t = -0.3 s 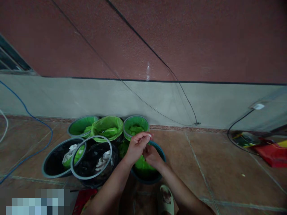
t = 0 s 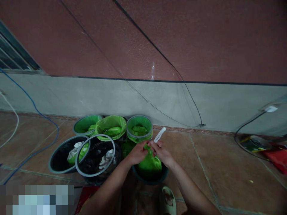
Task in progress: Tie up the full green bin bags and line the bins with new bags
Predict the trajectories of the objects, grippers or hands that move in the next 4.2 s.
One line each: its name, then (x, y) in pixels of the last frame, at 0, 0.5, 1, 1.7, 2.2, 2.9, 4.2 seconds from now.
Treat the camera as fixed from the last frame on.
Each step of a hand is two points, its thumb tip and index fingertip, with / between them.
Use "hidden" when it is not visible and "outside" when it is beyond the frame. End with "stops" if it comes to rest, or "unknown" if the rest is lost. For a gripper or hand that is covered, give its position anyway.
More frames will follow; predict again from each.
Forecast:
left hand: (148, 149)/(152, 146) (144, 143)/(146, 149) (148, 143)/(149, 145) (156, 159)/(155, 164) (155, 153)/(155, 161) (155, 154)/(155, 159) (151, 152)/(153, 151)
right hand: (150, 141)/(148, 147) (164, 158)/(166, 155) unknown

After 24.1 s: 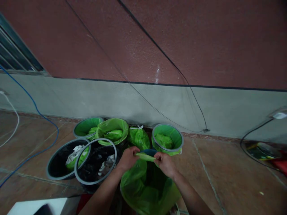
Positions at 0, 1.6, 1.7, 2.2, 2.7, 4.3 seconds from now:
empty green bin bag: (149, 183) (147, 173) (147, 173) (149, 174) (152, 176) (155, 180)
left hand: (138, 158)/(141, 154) (128, 155)/(130, 150) (130, 155)/(132, 150) (134, 154)/(137, 154) (126, 156)/(131, 151) (135, 162)/(138, 151)
right hand: (156, 161)/(154, 162) (166, 164)/(163, 153) (165, 164)/(161, 153) (161, 156)/(160, 157) (168, 168)/(166, 163) (165, 163)/(163, 164)

